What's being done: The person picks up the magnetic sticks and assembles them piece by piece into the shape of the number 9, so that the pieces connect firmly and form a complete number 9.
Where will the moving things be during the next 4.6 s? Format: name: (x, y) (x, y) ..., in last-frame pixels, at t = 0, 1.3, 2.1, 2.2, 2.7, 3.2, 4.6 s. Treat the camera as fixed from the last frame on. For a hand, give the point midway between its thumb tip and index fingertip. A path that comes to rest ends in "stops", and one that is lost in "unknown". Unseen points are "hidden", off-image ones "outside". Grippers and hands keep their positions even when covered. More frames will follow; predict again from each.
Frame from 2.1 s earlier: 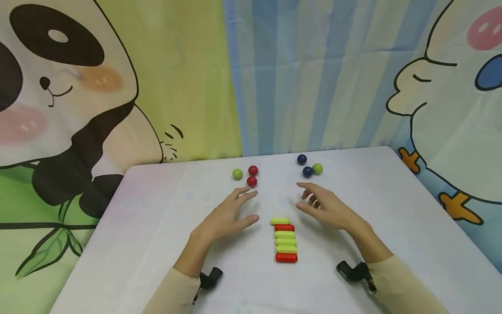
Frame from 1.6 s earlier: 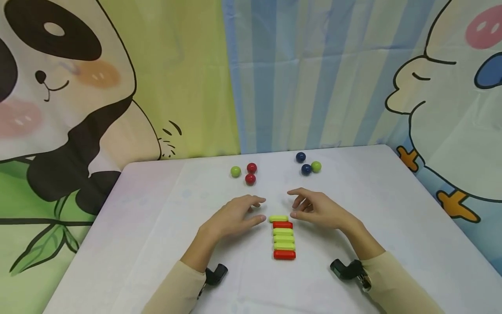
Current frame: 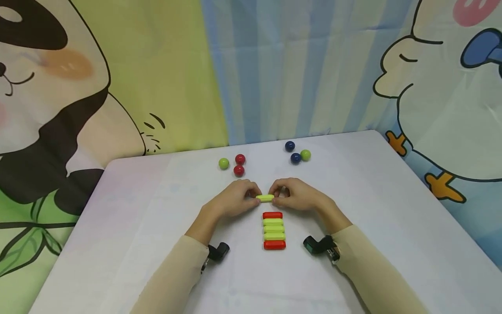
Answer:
dark blue magnetic ball: (296, 158) (296, 158) (296, 158) (294, 159) (298, 166) (298, 174) (280, 190)
right hand: (270, 200) (272, 179) (286, 165) (287, 164) (291, 167) (292, 176) (277, 191)

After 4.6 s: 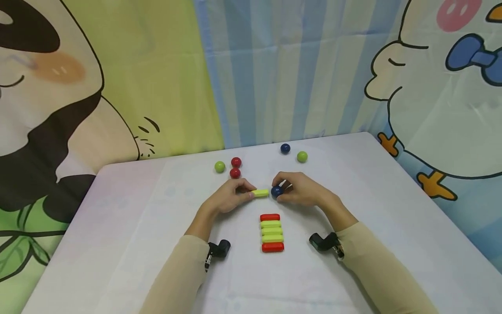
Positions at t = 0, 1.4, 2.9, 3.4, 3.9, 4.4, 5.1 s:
red magnetic ball: (235, 173) (235, 173) (236, 173) (235, 175) (235, 181) (238, 188) (241, 190)
left hand: (252, 194) (253, 194) (238, 175) (237, 177) (235, 183) (238, 186) (241, 193)

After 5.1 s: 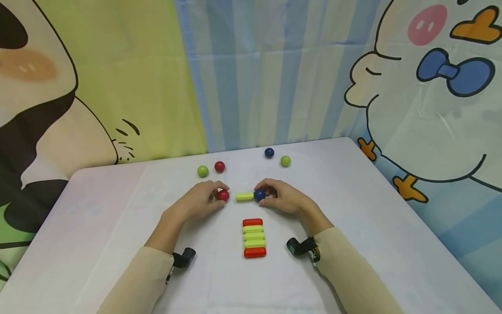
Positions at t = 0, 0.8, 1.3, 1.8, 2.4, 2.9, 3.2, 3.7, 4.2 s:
red magnetic ball: (224, 195) (229, 198) (231, 195) (230, 192) stops
left hand: (223, 198) (230, 200) (232, 198) (232, 195) (229, 191) (230, 193) (243, 203) (252, 215) (253, 219)

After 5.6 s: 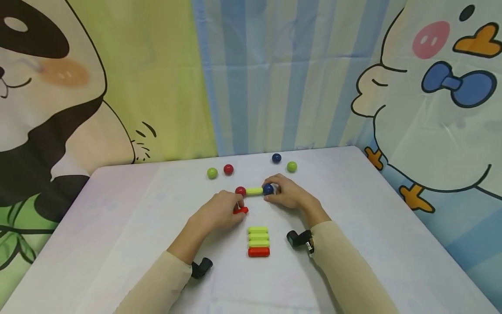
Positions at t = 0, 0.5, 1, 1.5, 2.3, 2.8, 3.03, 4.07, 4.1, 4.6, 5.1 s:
left hand: (241, 214) (238, 208) (235, 206) (235, 206) (238, 204) (239, 202) (239, 202) (226, 178) (226, 177) (229, 167) (230, 170)
right hand: (262, 192) (261, 192) (262, 192) (261, 193) (261, 191) (261, 190) (262, 189) (260, 187) (259, 187) (243, 192) (239, 199)

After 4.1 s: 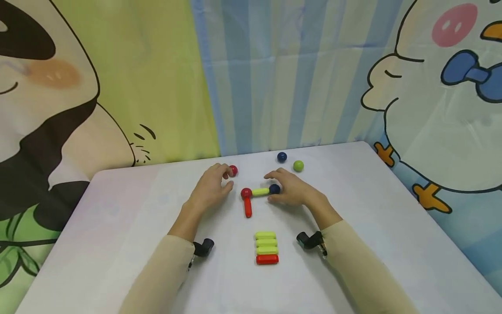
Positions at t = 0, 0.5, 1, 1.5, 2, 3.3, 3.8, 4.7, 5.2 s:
red magnetic ball: (233, 171) (233, 171) (233, 171) (233, 169) (228, 178) (244, 216) stops
left hand: (230, 181) (232, 169) (234, 171) (233, 170) (231, 180) (244, 219) (244, 219) (245, 221) (248, 217)
right hand: (265, 190) (249, 196) (244, 204) (246, 204) (246, 202) (245, 200) (245, 201) (265, 184) (274, 187)

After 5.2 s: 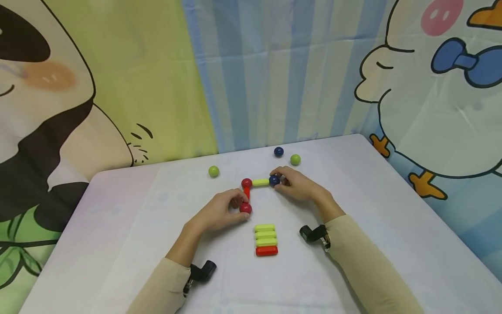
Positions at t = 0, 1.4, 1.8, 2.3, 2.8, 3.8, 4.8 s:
yellow-green magnetic stick: (264, 228) (264, 228) (264, 228) (264, 228) (264, 228) (266, 229) (266, 217)
right hand: (271, 181) (270, 180) (268, 179) (272, 178) (263, 198) (264, 230) (262, 220)

